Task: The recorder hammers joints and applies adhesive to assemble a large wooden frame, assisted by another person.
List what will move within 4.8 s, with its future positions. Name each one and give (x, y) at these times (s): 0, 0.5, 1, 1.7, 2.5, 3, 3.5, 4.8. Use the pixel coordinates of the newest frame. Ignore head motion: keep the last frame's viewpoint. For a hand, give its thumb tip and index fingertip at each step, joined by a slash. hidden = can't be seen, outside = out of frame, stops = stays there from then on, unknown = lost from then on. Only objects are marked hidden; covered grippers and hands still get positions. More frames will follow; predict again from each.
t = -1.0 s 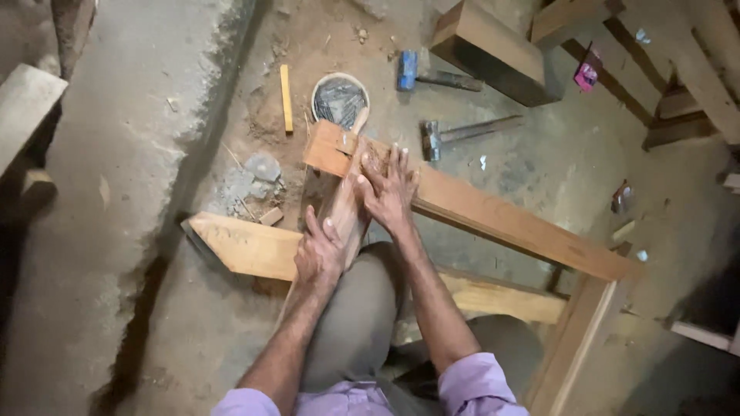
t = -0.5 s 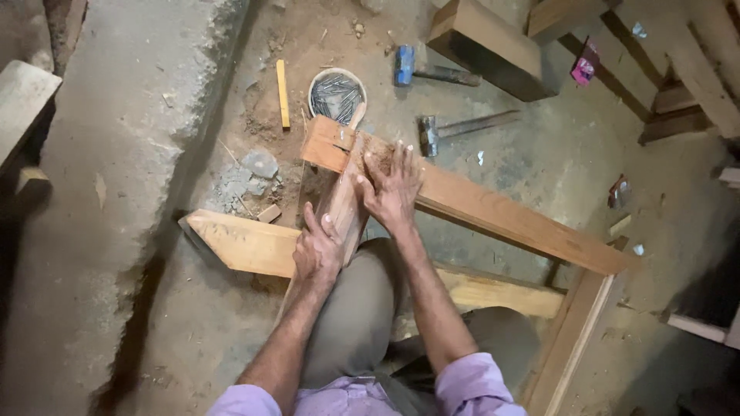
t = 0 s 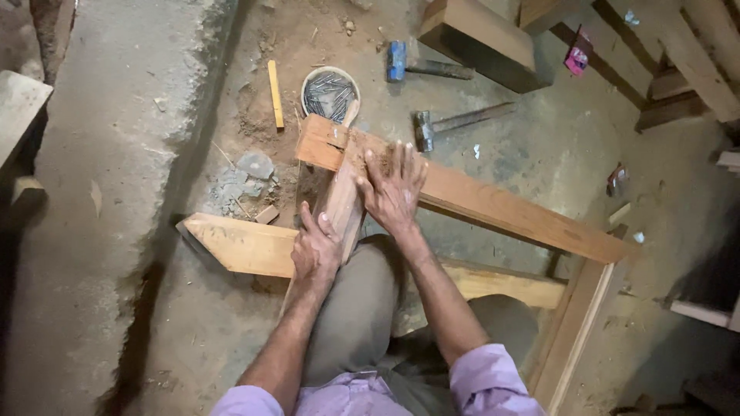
right hand: (358, 178)/(368, 149) (361, 190)/(372, 164) (357, 194)/(374, 169) (361, 196)/(372, 175) (355, 185)/(363, 161) (349, 173)/(358, 142) (354, 169)/(357, 140) (357, 166)/(365, 139)

